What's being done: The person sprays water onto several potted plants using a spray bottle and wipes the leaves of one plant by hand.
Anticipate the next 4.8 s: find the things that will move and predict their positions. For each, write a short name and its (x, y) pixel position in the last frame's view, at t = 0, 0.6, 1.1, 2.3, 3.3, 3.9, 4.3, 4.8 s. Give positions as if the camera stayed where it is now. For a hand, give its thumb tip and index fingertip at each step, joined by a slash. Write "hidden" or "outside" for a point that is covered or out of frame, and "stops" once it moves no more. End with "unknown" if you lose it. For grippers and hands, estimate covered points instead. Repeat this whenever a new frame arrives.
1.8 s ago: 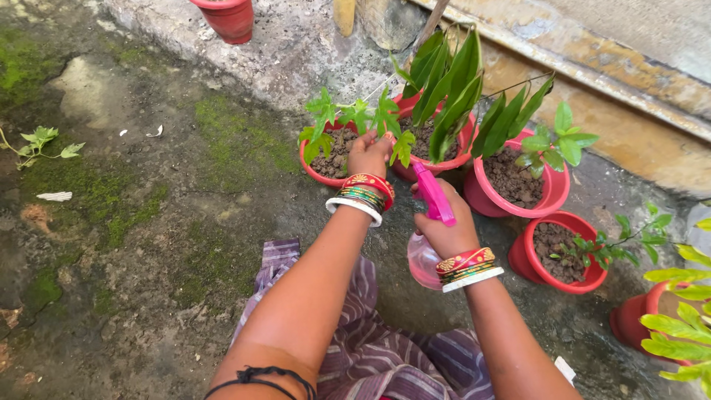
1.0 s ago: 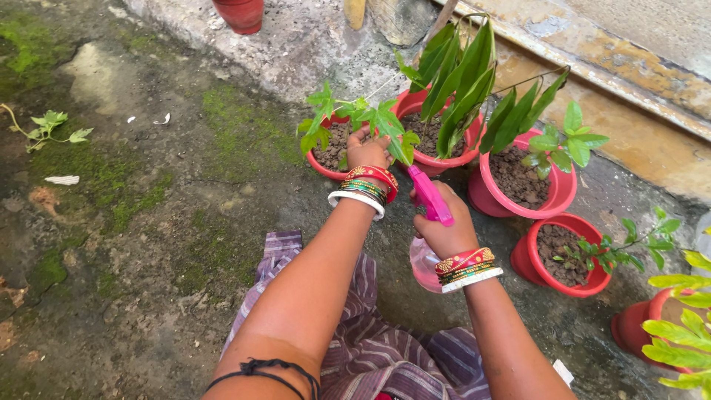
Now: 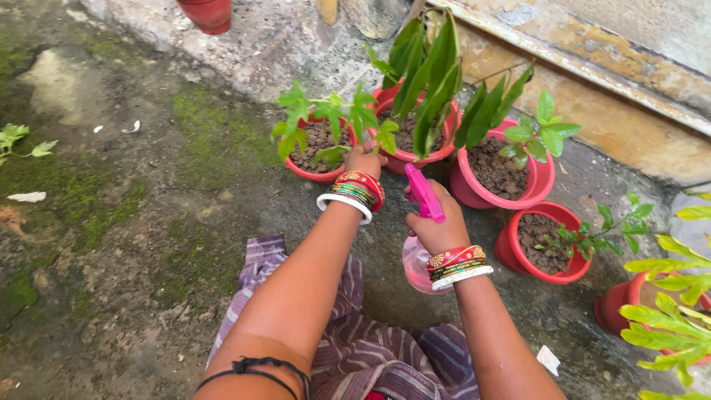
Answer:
left hand: (384, 159)/(374, 143) (376, 145)/(362, 135) (371, 148)/(368, 136) (358, 147)/(354, 148) (307, 154)/(266, 145) (342, 135)/(340, 132) (351, 141)/(341, 138) (350, 149)/(340, 107)
right hand: (411, 218)/(409, 191) (408, 221)/(405, 198) (412, 222)/(409, 200) (405, 228)/(398, 206) (406, 228)/(399, 208) (401, 228)/(393, 207) (398, 226)/(391, 207) (400, 225)/(393, 201)

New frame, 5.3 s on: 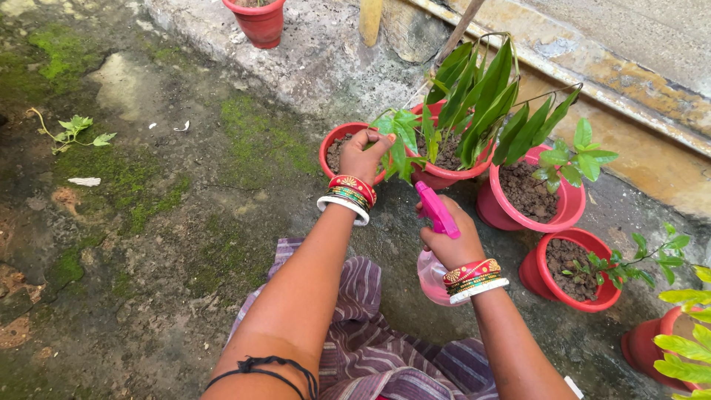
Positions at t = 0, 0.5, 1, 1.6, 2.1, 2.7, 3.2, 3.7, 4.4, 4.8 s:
left hand: (390, 141)/(383, 143) (396, 152)/(392, 141) (394, 151)/(395, 140) (338, 143)/(340, 151) (382, 146)/(373, 138) (393, 146)/(387, 143) (391, 151)/(383, 144) (391, 146)/(379, 146) (395, 155)/(384, 140) (383, 144)/(386, 139)

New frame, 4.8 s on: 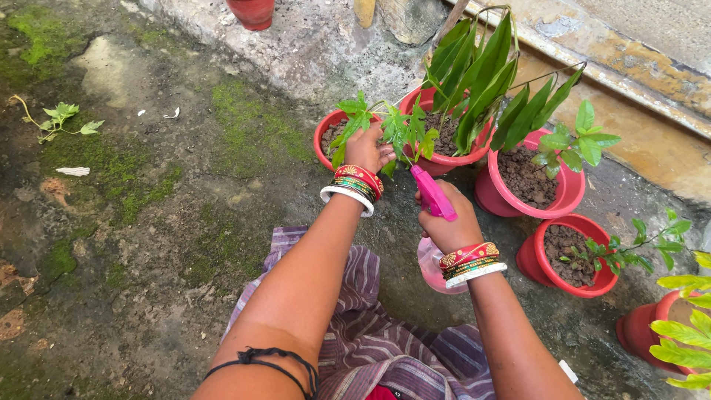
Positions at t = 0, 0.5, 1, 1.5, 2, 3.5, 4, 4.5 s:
pink spray bottle: (437, 229) (438, 228) (439, 226) (441, 226) (442, 228) (477, 228) stops
left hand: (379, 129)/(382, 124) (384, 131)/(387, 129) (394, 139)/(397, 136) (402, 142)/(404, 141) (395, 141)/(384, 128) (437, 127)/(444, 139) (442, 138)/(448, 129) (442, 137)/(424, 110)
right hand: (423, 214)/(421, 197) (423, 213)/(422, 195) (426, 212)/(424, 191) (430, 210)/(429, 189) (429, 213)/(428, 190) (469, 213)/(473, 184) (469, 210)/(475, 178) (463, 211)/(465, 181)

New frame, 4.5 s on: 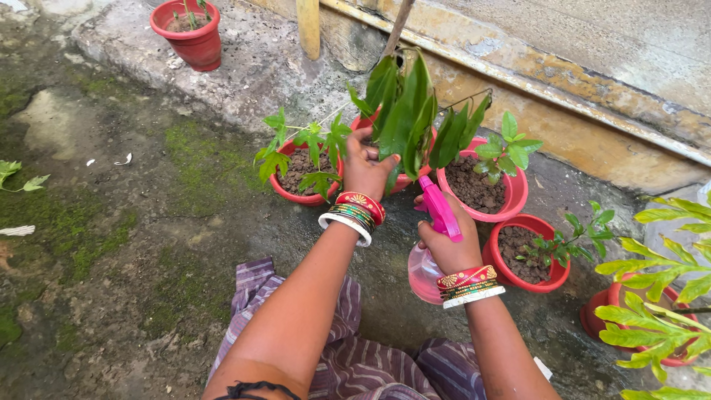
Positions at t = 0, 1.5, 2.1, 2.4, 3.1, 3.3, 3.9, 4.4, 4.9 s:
pink spray bottle: (432, 240) (470, 239) (465, 241) (460, 247) stops
left hand: (395, 158)/(376, 134) (445, 171)/(426, 156) (430, 160)/(422, 151) (420, 169)/(417, 160) (424, 157)/(429, 152) (419, 158)/(423, 150) (417, 148)/(422, 144) (419, 158)/(425, 143) (421, 165)/(415, 149)
right hand: (422, 227)/(420, 199) (464, 217)/(470, 196) (458, 223)/(458, 198) (451, 229)/(450, 204) (449, 227)/(447, 207) (448, 230)/(446, 208) (452, 231)/(448, 207) (444, 230)/(443, 207) (446, 232)/(443, 210)

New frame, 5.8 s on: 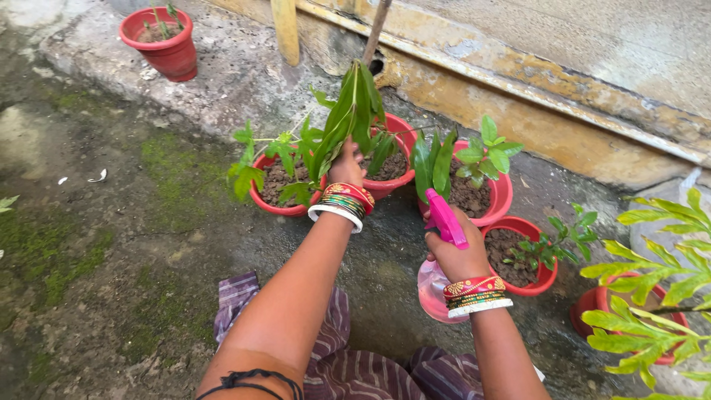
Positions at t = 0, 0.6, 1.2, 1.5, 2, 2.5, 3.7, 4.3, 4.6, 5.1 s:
pink spray bottle: (441, 256) (431, 262) (418, 260) (417, 260) (413, 259) (414, 260) (389, 276) (363, 268) (368, 281) (368, 281)
left hand: (349, 136)/(355, 143) (393, 185)/(391, 202) (403, 162)/(378, 126) (382, 156)/(352, 128) (366, 148)/(362, 133) (370, 155)/(364, 142) (364, 172)/(365, 164) (346, 174)/(348, 166) (349, 180)/(347, 174) (375, 199)/(377, 184)
right hand: (429, 237)/(427, 214) (420, 234)/(420, 211) (409, 233)/(409, 209) (406, 233)/(404, 212) (404, 232)/(405, 207) (402, 234)/(401, 208) (387, 252)/(400, 239) (369, 266)/(375, 255) (363, 239)/(364, 240) (404, 239)/(384, 197)

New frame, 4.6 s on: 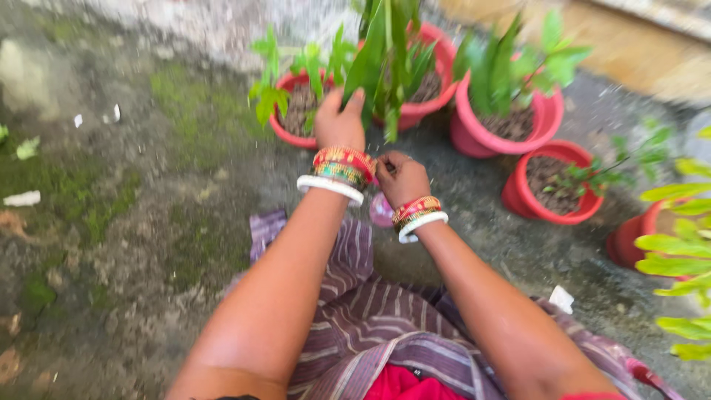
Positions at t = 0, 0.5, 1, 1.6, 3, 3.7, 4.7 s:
left hand: (359, 93)/(356, 86) (391, 115)/(393, 97) (414, 87)/(413, 103) (417, 91)/(417, 98) (433, 110)/(432, 107) (437, 124)/(431, 95) (401, 104)/(409, 93)
right hand: (378, 163)/(379, 165) (425, 162)/(401, 111) (432, 98)/(434, 100) (454, 88)/(435, 101) (449, 111)/(445, 116) (446, 108)/(452, 101) (454, 96)/(491, 55)

